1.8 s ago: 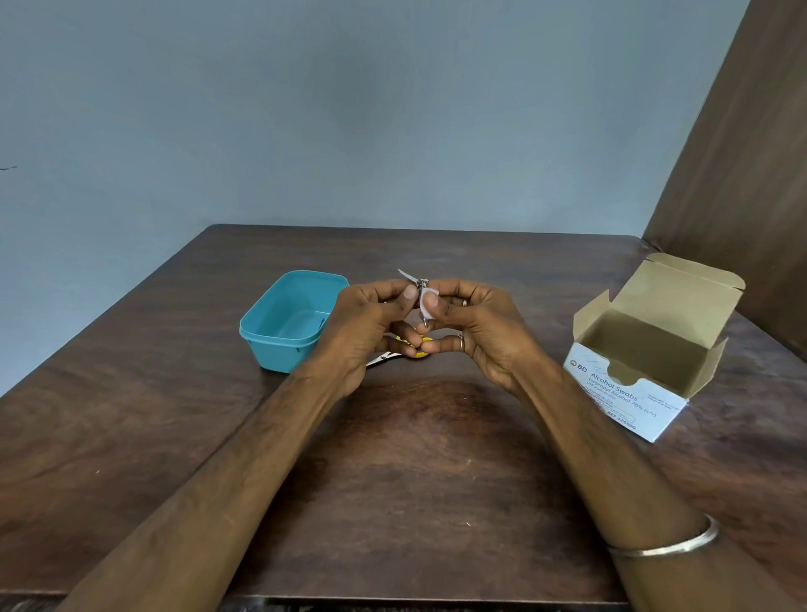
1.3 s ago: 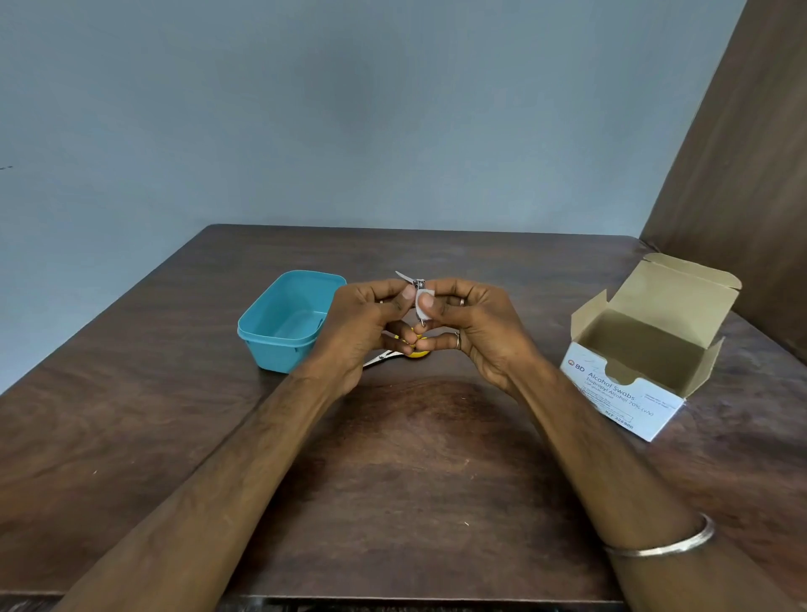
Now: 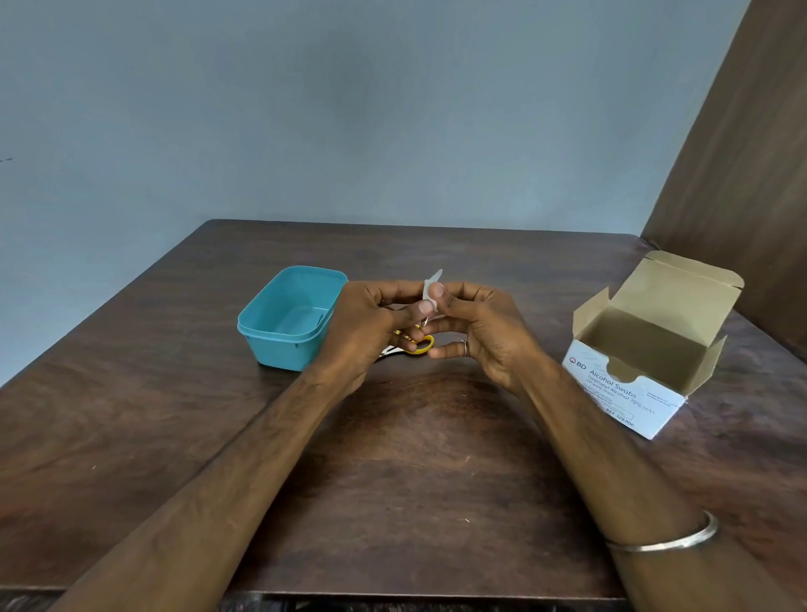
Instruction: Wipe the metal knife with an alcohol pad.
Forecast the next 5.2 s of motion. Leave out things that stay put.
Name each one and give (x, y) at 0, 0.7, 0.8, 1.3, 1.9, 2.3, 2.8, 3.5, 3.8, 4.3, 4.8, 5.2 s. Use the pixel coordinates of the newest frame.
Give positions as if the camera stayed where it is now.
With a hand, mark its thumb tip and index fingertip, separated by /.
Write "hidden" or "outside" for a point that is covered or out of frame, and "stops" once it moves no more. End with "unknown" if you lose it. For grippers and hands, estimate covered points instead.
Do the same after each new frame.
small metal knife (nail clipper with fold-out blade): (427, 291) (418, 275) (414, 274) (423, 285) (426, 287) (427, 288) (424, 282) (429, 283) (429, 284) (429, 287) (424, 291) (416, 286)
white alcohol pad: (430, 291) (440, 284) (448, 278) (444, 283) (443, 282) (442, 284) (438, 287) (439, 290) (439, 291) (439, 293) (435, 291) (434, 288)
left hand: (429, 305)/(431, 286) (412, 287)/(414, 272) (408, 284)/(408, 268) (417, 287)/(418, 272) (420, 289)/(421, 271) (421, 289)/(422, 273) (420, 289)/(419, 277) (422, 302)/(420, 274) (422, 301)/(419, 276) (420, 302)/(419, 278) (431, 308)/(429, 276) (411, 300)/(407, 280)
right hand: (429, 290)/(425, 301) (440, 283)/(435, 280) (447, 278)/(448, 272) (443, 280)/(442, 271) (444, 281)/(442, 271) (443, 286)/(440, 277) (438, 288)/(438, 276) (434, 292)/(445, 254) stops

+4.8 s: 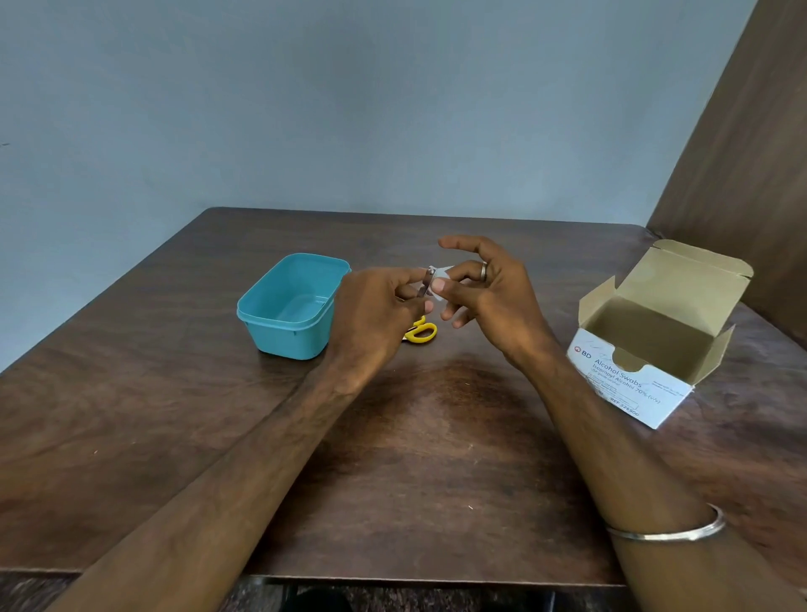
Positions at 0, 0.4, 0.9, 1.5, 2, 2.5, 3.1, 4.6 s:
small metal knife (nail clipper with fold-out blade): (427, 279) (420, 273) (422, 266) (432, 270) (431, 273) (431, 274) (434, 286) (405, 271)
left hand: (435, 296)/(433, 263) (415, 287)/(411, 268) (413, 287)/(418, 275) (423, 289)/(427, 276) (422, 290)/(425, 277) (425, 295)/(434, 285) (439, 302)/(437, 296) (407, 275)/(411, 275)
right hand: (434, 283)/(443, 243) (436, 281)/(447, 239) (437, 275)/(467, 250) (438, 276)/(462, 250) (435, 282)/(455, 253) (439, 280)/(455, 253) (443, 268)/(459, 261) (431, 291)/(421, 279)

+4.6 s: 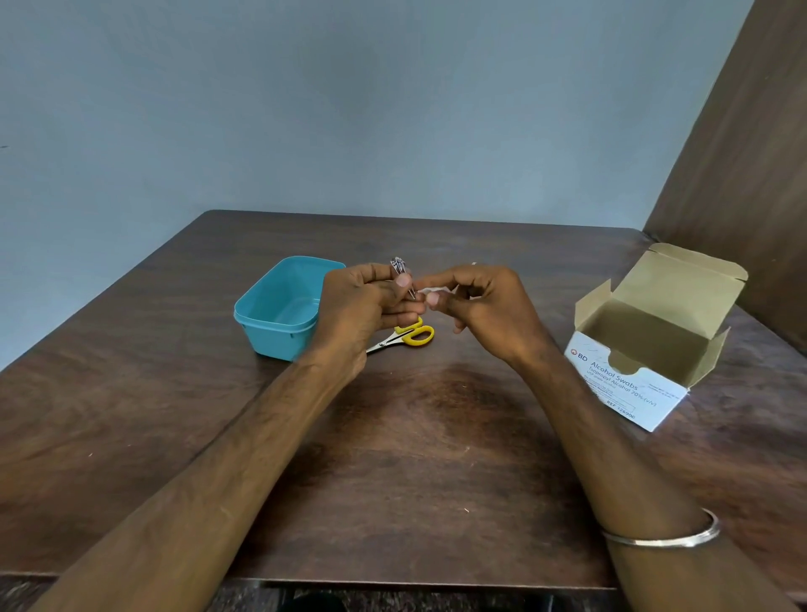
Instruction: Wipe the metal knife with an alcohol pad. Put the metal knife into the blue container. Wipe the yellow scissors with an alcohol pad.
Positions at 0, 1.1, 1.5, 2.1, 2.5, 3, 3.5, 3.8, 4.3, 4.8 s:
small metal knife (nail clipper with fold-out blade): (402, 274) (385, 250) hidden hidden hidden hidden hidden hidden hidden hidden
white alcohol pad: (434, 291) (436, 305) (435, 304) (429, 324) (426, 331) (452, 298) (450, 283) (438, 287) (453, 282) (451, 277)
yellow-handled scissors: (403, 337) (403, 337) (403, 337) (403, 337) (400, 340) (439, 295) (416, 285) (411, 292) (419, 290) (421, 298)
left hand: (404, 278)/(408, 278) (395, 260)/(393, 264) (317, 287)/(306, 292) (306, 296)/(300, 296) (330, 257)/(320, 253) (421, 268)/(420, 268) (417, 266)/(410, 256) (409, 271)/(400, 256) (408, 279)/(413, 295) (391, 264)/(395, 290)
right hand: (429, 294)/(418, 282) (431, 304)/(423, 296) (434, 304)/(425, 298) (417, 336)/(411, 327) (411, 345)/(406, 331) (443, 305)/(439, 301) (434, 286)/(428, 286) (428, 291)/(419, 294) (447, 282)/(437, 282) (448, 278)/(434, 274)

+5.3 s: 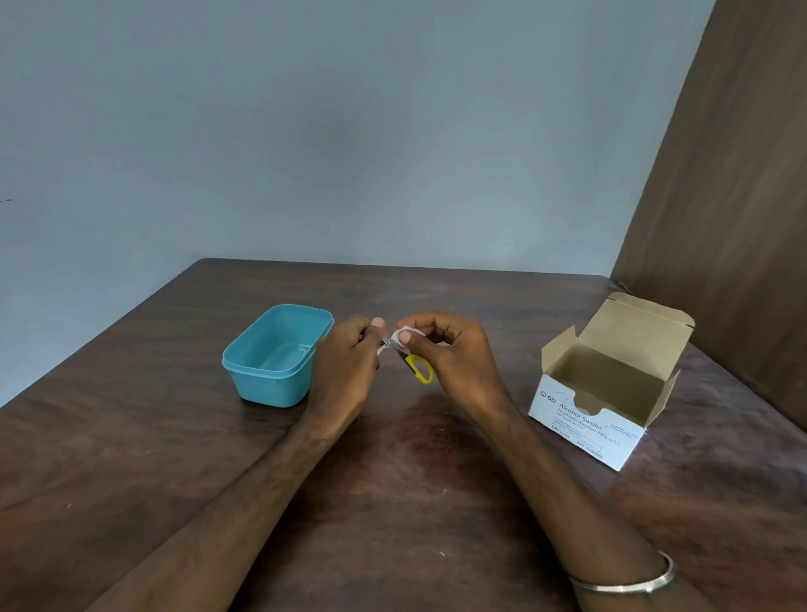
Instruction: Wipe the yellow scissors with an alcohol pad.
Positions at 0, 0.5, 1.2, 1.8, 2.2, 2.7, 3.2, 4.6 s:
white alcohol pad: (406, 333) (410, 332) (413, 332) (423, 321) (433, 328) (426, 327) (405, 340) (405, 348)
yellow-handled scissors: (403, 353) (406, 355) (406, 356) (413, 352) (423, 348) (383, 325) stops
left hand: (377, 313)/(380, 345) (383, 316)/(381, 348) (383, 318)/(379, 351) (392, 318)/(391, 332) (428, 355)/(420, 332) (389, 331)/(392, 335) (389, 324)/(401, 333) (379, 316)/(391, 334)
right hand: (404, 333)/(402, 329) (405, 332)/(404, 329) (408, 331)/(407, 328) (420, 323)/(421, 317) (430, 331)/(431, 326) (427, 323)/(426, 320) (403, 339)/(409, 334) (399, 349)/(409, 322)

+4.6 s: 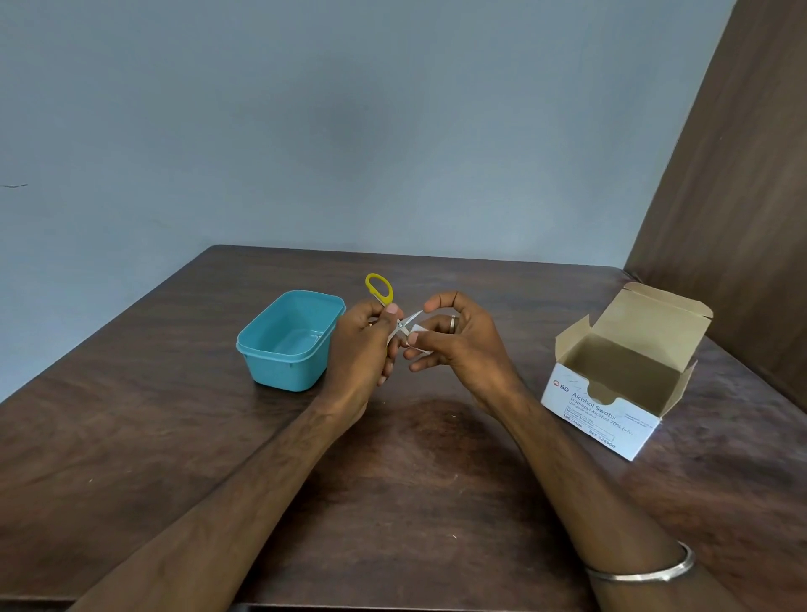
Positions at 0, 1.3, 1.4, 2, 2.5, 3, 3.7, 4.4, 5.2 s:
white alcohol pad: (417, 334) (403, 335) (402, 333) (436, 329) (410, 320) (404, 331) (406, 333) (406, 337) (435, 310)
yellow-handled scissors: (393, 317) (386, 313) (391, 317) (384, 314) (402, 329) (402, 332) (406, 338) (406, 338) (429, 309)
left hand: (391, 303)/(403, 320) (379, 287)/(388, 312) (385, 289)/(391, 316) (366, 283)/(374, 298) (392, 297)/(389, 320) (393, 299)/(390, 323) (394, 300)/(395, 320) (394, 300)/(395, 321) (406, 308)/(397, 296)
right hand: (412, 336)/(422, 309) (408, 326)/(402, 331) (409, 326)/(403, 334) (436, 317)/(431, 319) (412, 315)/(408, 320) (411, 333)/(404, 325) (408, 331)/(404, 331) (407, 335)/(403, 342) (434, 310)/(428, 312)

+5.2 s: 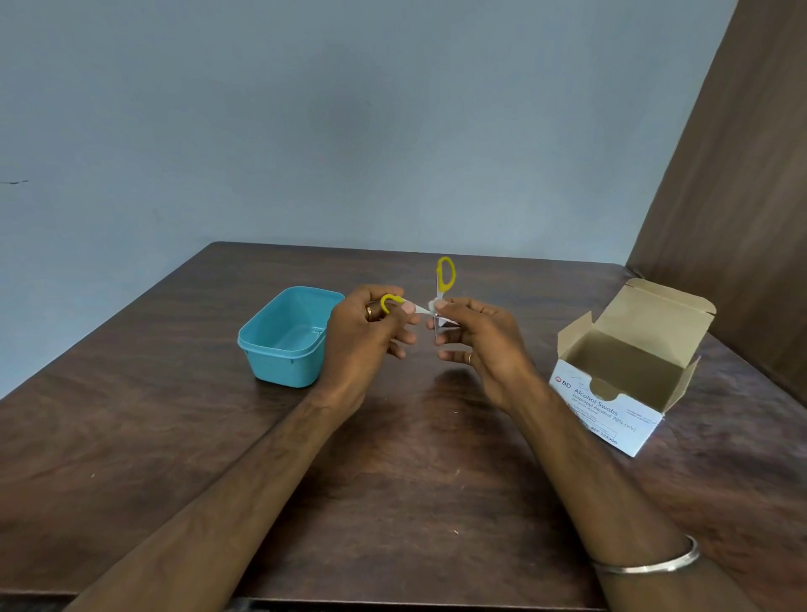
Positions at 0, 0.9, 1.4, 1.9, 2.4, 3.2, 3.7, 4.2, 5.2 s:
white alcohol pad: (436, 307) (413, 312) (410, 320) (404, 340) (400, 338) (409, 354) (419, 365) (419, 364) (422, 318)
yellow-handled scissors: (430, 305) (416, 336) (417, 346) (409, 349) (410, 350) (405, 350) (406, 355) (405, 354) (429, 360)
left hand: (407, 304)/(398, 292) (398, 293)/(403, 288) (401, 298)/(403, 292) (399, 298)/(399, 298) (401, 297)/(400, 295) (400, 298)/(402, 296) (405, 299)/(403, 298) (404, 298)/(402, 300) (412, 308)/(418, 298)
right hand: (436, 306)/(429, 308) (417, 313)/(419, 307) (414, 321)/(413, 320) (405, 341)/(407, 339) (400, 336)/(403, 341) (410, 357)/(407, 352) (420, 362)/(423, 361) (418, 362)/(421, 361) (418, 325)/(414, 324)

